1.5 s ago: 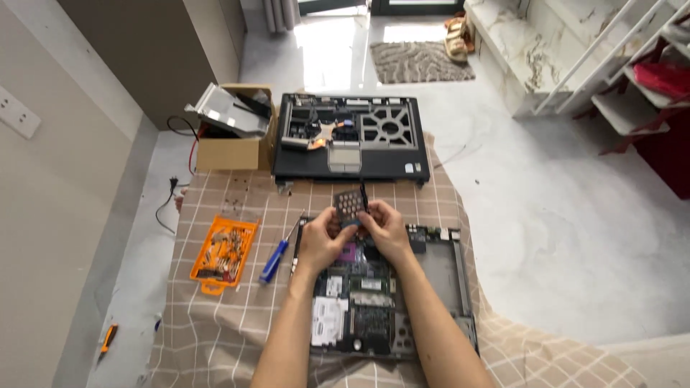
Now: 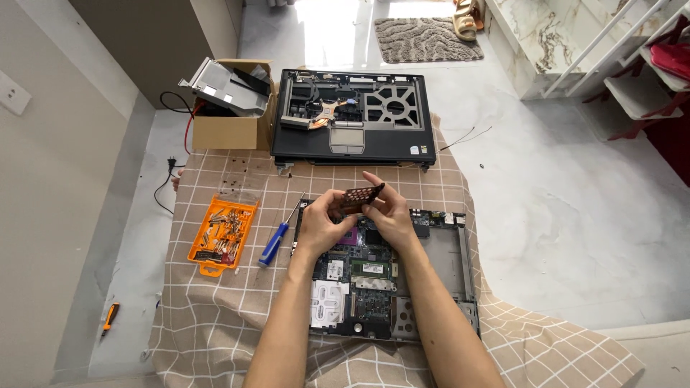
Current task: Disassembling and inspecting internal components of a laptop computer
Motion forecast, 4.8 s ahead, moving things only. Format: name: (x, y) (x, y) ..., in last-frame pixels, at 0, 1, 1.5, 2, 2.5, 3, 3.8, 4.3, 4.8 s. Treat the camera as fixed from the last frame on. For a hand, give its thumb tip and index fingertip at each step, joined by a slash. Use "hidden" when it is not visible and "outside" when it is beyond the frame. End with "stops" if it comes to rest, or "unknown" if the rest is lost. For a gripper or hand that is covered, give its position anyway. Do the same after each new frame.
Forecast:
perforated metal card cage with ribbon cable: (359, 199) (353, 187) (353, 189) (358, 191) (355, 189) (352, 188) (359, 193) (352, 186) (338, 182)
left hand: (358, 218)/(351, 199) (350, 200)/(346, 200) (354, 208)/(345, 205) (358, 212)/(350, 201) (353, 204)/(347, 206) (349, 202)/(343, 205) (355, 207)/(350, 201) (356, 213)/(349, 197) (351, 205)/(340, 197)
right hand: (363, 206)/(366, 171) (354, 208)/(355, 188) (353, 205)/(356, 190) (358, 198)/(359, 186) (361, 197)/(358, 194) (351, 210)/(355, 191) (355, 203)/(357, 192) (361, 201)/(363, 183) (351, 216)/(362, 172)

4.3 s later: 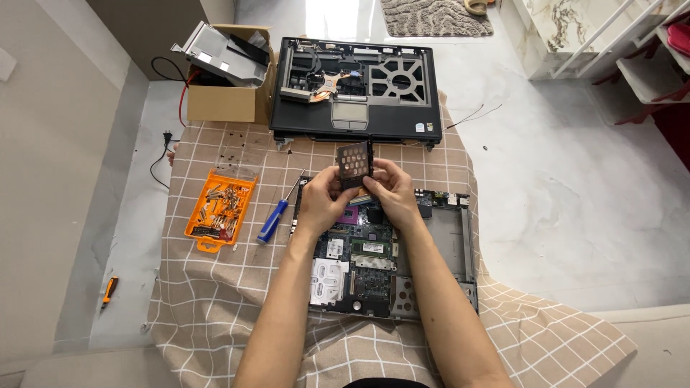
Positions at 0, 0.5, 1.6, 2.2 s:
perforated metal card cage with ribbon cable: (355, 164) (340, 159) (341, 171) (354, 187)
right hand: (363, 179)/(366, 161) (353, 194)/(365, 149) (371, 167)/(373, 164) (385, 169)/(368, 155)

